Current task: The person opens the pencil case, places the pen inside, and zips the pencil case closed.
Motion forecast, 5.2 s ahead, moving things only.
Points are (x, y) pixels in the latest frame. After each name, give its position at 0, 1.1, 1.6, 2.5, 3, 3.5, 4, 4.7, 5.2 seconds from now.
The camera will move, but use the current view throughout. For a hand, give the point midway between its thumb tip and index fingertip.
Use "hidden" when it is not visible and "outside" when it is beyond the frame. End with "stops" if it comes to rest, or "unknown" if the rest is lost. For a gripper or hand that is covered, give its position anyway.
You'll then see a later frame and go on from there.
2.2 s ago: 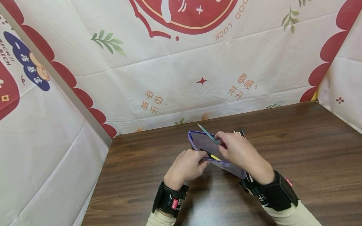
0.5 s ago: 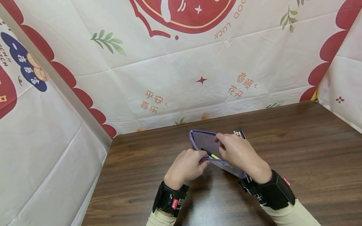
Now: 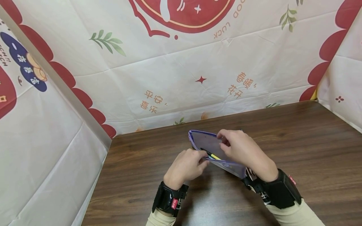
right hand: (225, 142) (248, 134) (252, 138) (256, 145) (256, 148) (256, 149) (255, 149) (254, 147) (253, 146)

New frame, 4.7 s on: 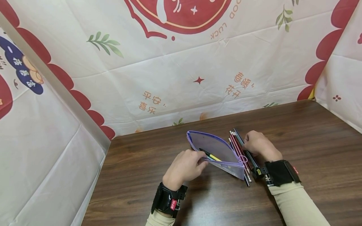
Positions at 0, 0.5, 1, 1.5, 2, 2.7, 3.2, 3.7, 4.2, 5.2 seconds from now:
dark navy pencil: (245, 149) (244, 147) (245, 146) (244, 144) (242, 140) (241, 136) (241, 135) (242, 130) (243, 126) (243, 123)
right hand: (252, 147) (251, 145) (250, 145) (248, 142) (246, 138) (245, 134) (245, 132) (245, 129) (247, 124) (248, 120)

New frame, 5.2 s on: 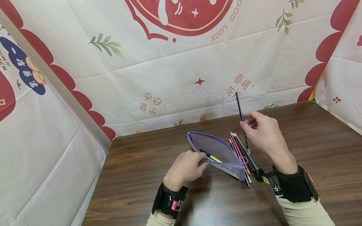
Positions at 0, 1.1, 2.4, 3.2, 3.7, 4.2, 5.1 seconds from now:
dark navy pencil: (243, 124) (242, 122) (241, 120) (241, 120) (240, 119) (240, 118) (224, 126)
right hand: (248, 121) (247, 121) (247, 119) (245, 118) (246, 118) (245, 118) (230, 127)

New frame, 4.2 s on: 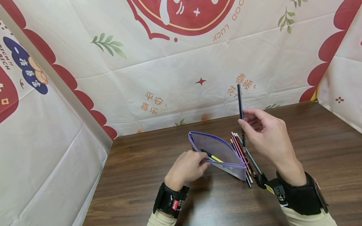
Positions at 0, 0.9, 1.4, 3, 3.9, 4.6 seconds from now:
dark navy pencil: (242, 118) (226, 126) (221, 132) (216, 144) (214, 146) (213, 146)
right hand: (246, 118) (231, 127) (226, 133) (220, 145) (218, 148) (219, 149)

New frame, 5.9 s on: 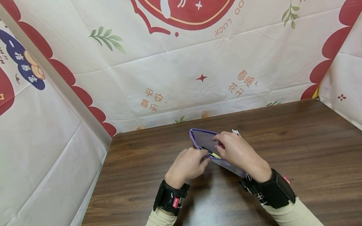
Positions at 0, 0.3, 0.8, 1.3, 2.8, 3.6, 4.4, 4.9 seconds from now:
right hand: (221, 145) (222, 144) (232, 137) (245, 133) (252, 143) (255, 148) stops

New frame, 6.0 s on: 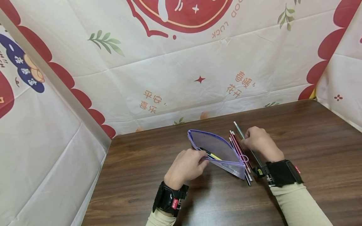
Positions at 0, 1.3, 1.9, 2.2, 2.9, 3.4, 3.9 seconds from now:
teal pencil with white eraser: (248, 143) (246, 137) (245, 134) (245, 133) (244, 130) (243, 128) (242, 127)
right hand: (252, 143) (248, 133) (249, 130) (248, 129) (248, 127) (248, 125) (248, 124)

